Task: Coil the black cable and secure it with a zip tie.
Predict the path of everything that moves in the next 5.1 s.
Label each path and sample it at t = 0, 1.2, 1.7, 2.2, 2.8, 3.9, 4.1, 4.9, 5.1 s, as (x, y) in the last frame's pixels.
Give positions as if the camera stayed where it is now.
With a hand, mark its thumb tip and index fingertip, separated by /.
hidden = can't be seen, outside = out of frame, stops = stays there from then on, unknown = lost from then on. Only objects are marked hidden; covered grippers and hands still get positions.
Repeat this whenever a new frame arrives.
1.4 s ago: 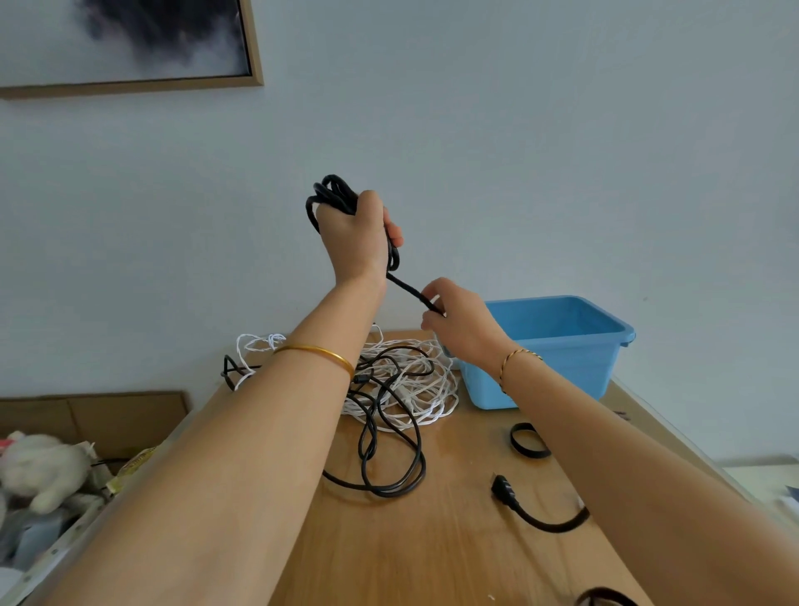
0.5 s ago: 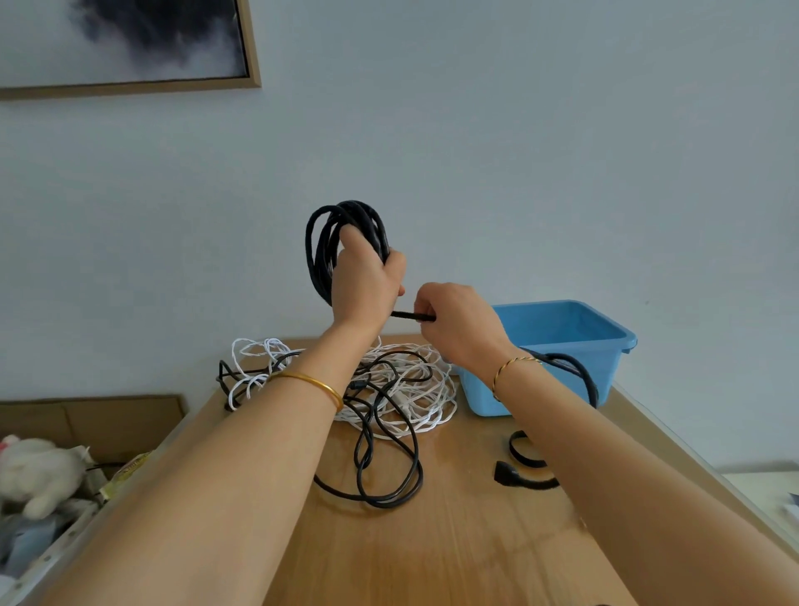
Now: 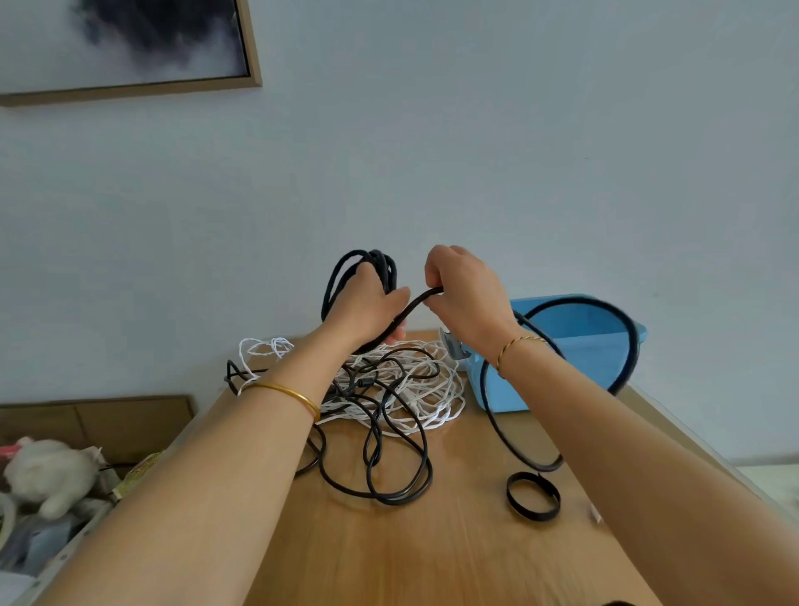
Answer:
thick black HDMI cable: (360, 277) (357, 314) (359, 277) (345, 246) (309, 226) (370, 324) (369, 328) (380, 286) (347, 269)
left hand: (401, 288)/(394, 308) (379, 286)/(365, 295) (353, 236)/(358, 250) (324, 196)/(319, 210) (330, 219)/(332, 229) (426, 292)/(396, 327) (407, 317)/(387, 337) (373, 247)/(376, 257) (343, 226)/(337, 237)
right hand: (444, 291)/(433, 280) (401, 251)/(384, 241) (398, 266)/(385, 247) (375, 306)/(373, 313) (375, 343)/(371, 347) (425, 233)/(419, 248) (423, 237)/(425, 252) (418, 318)/(414, 308) (393, 358)/(395, 366)

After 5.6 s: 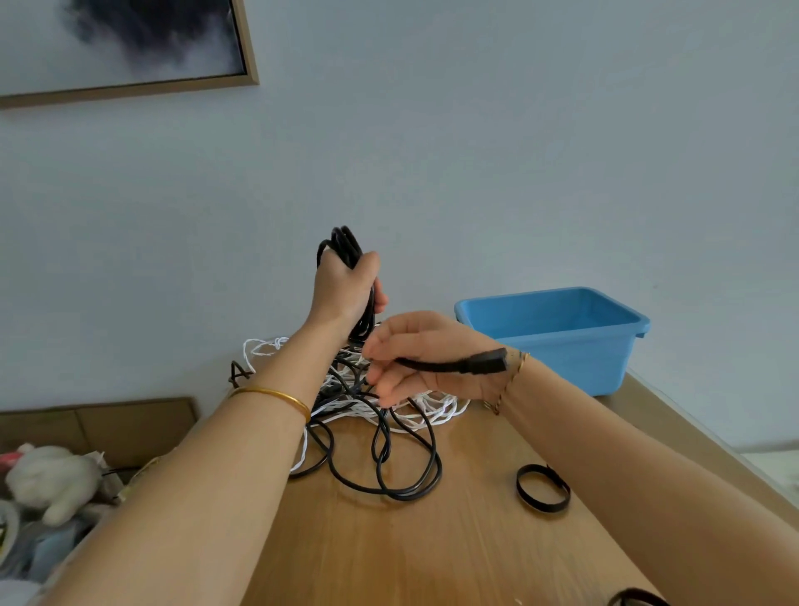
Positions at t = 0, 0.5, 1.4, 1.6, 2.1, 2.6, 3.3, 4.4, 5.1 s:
thick black HDMI cable: (353, 275) (382, 326) (522, 444) (525, 436) (530, 428) (526, 425) (496, 396) (417, 380) (426, 381)
long black strap tie: (638, 597) (638, 597) (638, 597) (638, 597) (638, 597) outside (570, 458) (438, 389) (415, 337)
curled black strap tie: hidden hidden outside outside outside outside (587, 482) (570, 483) (570, 483)
left hand: (369, 260)/(377, 283) (405, 258)/(408, 319) (528, 404)/(536, 418) (520, 384)/(545, 409) (520, 353)/(525, 375) (521, 361)/(520, 381) (483, 336)/(487, 358) (411, 320)/(412, 354) (430, 320)/(431, 358)
right hand: (368, 346)/(361, 357) (425, 261)/(409, 287) (520, 373)/(507, 366) (518, 368)/(511, 366) (530, 361)/(522, 364) outside/(605, 576) (560, 433)/(569, 430) (439, 380)/(417, 377) (449, 339)/(453, 364)

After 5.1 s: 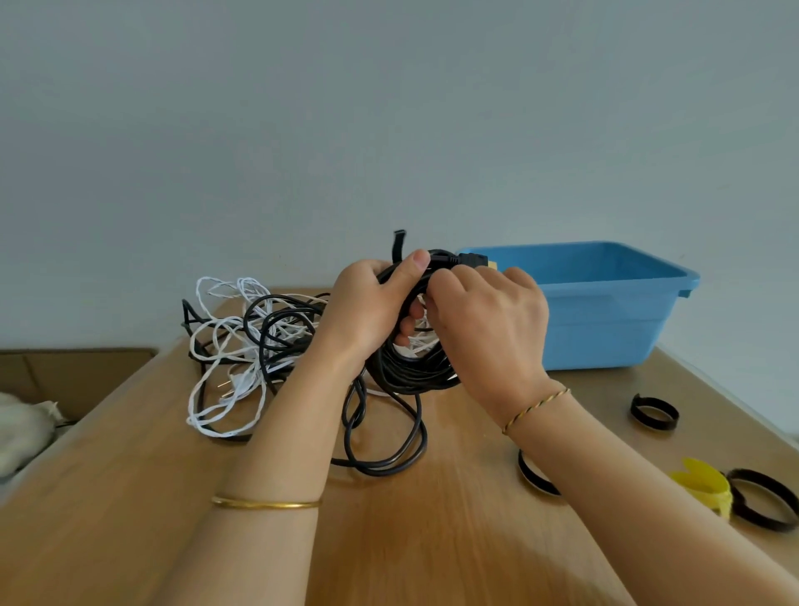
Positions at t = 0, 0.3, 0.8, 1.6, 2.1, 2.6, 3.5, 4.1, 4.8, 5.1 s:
thick black HDMI cable: (415, 327) (412, 325) (428, 344) (423, 342) (425, 343) (428, 341) (453, 363) (458, 362) (462, 376) (464, 374)
long black strap tie: (401, 250) (400, 247) (450, 275) (447, 277) (456, 280) (469, 269) (481, 273) (481, 269) (476, 316) (480, 311)
left hand: (425, 246)/(422, 299) (413, 247)/(418, 275) (436, 267)/(447, 283) (415, 250)/(423, 273) (417, 260)/(413, 278) (418, 274)/(417, 281) (458, 295)/(452, 301) (460, 295)/(452, 299) (498, 329)/(474, 275) (504, 326)/(479, 271)
right hand: (449, 272)/(452, 302) (452, 300)/(456, 303) (439, 284)/(449, 279) (425, 286)/(438, 283) (433, 309)/(439, 293) (449, 285)/(455, 275) (457, 276)/(463, 268) (448, 269)/(460, 264) (456, 270)/(463, 253) (468, 262)/(478, 251)

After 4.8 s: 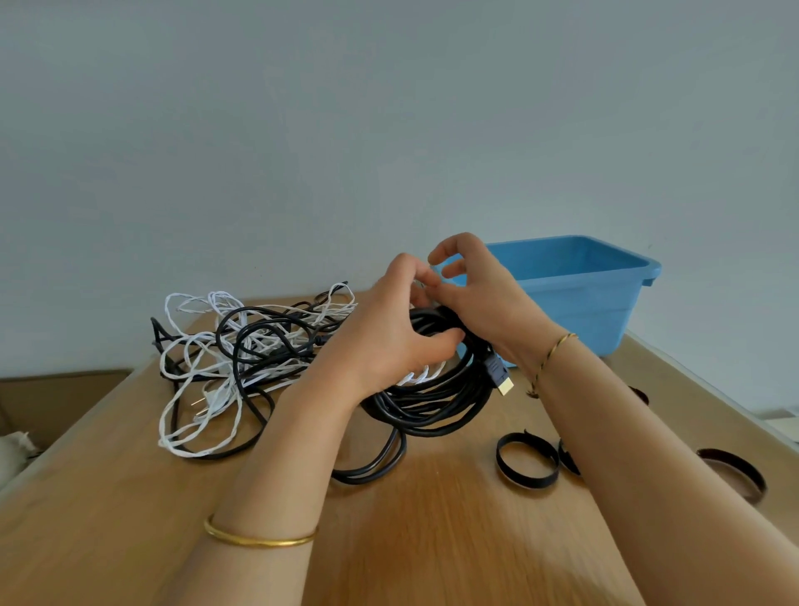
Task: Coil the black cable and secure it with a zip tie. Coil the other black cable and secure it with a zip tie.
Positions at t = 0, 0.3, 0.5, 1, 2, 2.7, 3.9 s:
thick black HDMI cable: (434, 377) (437, 375) (442, 374) (394, 346) (415, 374) (471, 433) (495, 442)
thinner black cable: (265, 354) (265, 354) (265, 354) (265, 354) (265, 354) (265, 354) (290, 368)
long black strap tie: (442, 317) (446, 312) (454, 307) (415, 295) (418, 312) (455, 374) hidden
black ring-shaped strap tie: (527, 460) (527, 460) (527, 460) (527, 460) (527, 460) (607, 505) hidden
left hand: (466, 328)/(439, 277) (471, 325)/(444, 273) (466, 318)/(447, 281) (388, 285)/(381, 281) (404, 318)/(419, 308) (447, 392)/(459, 382) (416, 427)/(394, 375)
right hand: (424, 272)/(430, 255) (435, 264)/(445, 252) (448, 253)/(451, 252) (409, 306)/(396, 292) (414, 320)/(437, 298) (580, 465)/(573, 453) (498, 367)/(479, 359)

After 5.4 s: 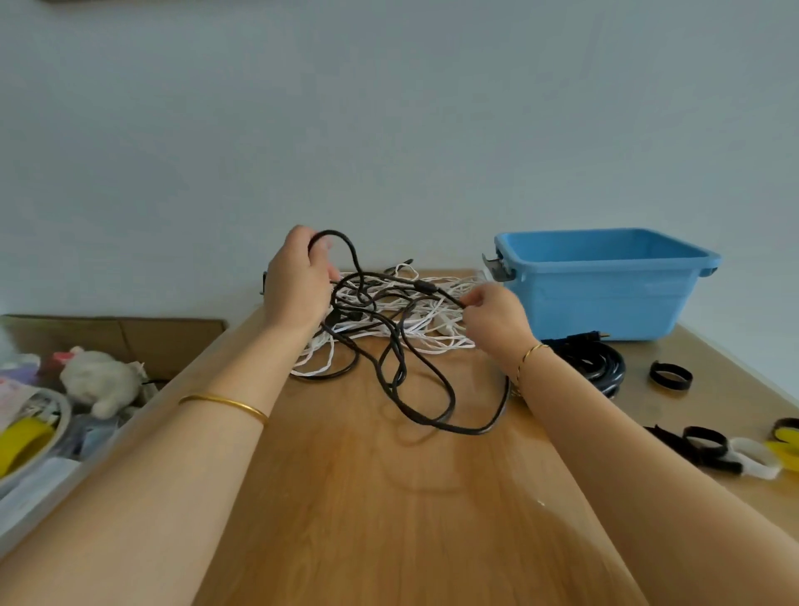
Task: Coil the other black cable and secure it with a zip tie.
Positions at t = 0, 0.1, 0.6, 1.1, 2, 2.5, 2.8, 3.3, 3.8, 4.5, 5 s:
thinner black cable: (393, 344) (395, 344) (382, 355) (391, 382) (411, 372) (412, 373) (374, 368) (404, 376) (381, 349) (388, 355) (410, 370)
left hand: (320, 236)/(330, 242) (329, 226)/(344, 230) (324, 306)/(346, 314) (320, 395)/(304, 389) (354, 188)/(357, 201) (386, 212)/(406, 236) (362, 145)/(374, 123) (356, 233)/(365, 196) (368, 278)/(339, 281) (370, 88)/(407, 92) (396, 214)/(404, 182)
right hand: (475, 311)/(463, 300) (447, 319)/(451, 295) (455, 263)/(442, 265) (424, 301)/(411, 275) (409, 250)/(380, 236) (442, 221)/(442, 224) (366, 297)/(360, 296) (388, 311)/(380, 311) (380, 256)/(390, 255) (384, 326)/(376, 317) (402, 311)/(387, 303)

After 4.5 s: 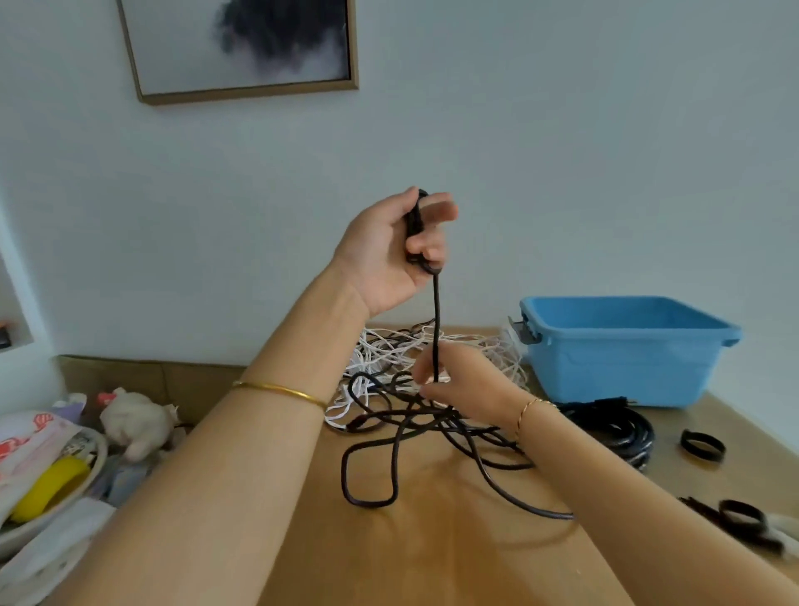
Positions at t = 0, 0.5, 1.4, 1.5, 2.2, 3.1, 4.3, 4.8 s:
thinner black cable: (431, 412) (449, 428) (425, 378) (431, 390) (451, 418) (423, 416) (467, 409) (448, 429)
left hand: (426, 192)/(455, 195) (438, 284)/(444, 257) (373, 143)/(342, 125) (399, 166)/(373, 156) (467, 314)/(471, 342) (394, 269)/(399, 256) (447, 304)/(465, 333) (393, 271)/(396, 277)
right hand: (423, 384)/(416, 375) (443, 372)/(431, 364) (475, 393)/(466, 382) (494, 388)/(483, 374) (519, 279)/(505, 291) (430, 385)/(421, 394) (449, 319)/(451, 339) (423, 403)/(418, 396)

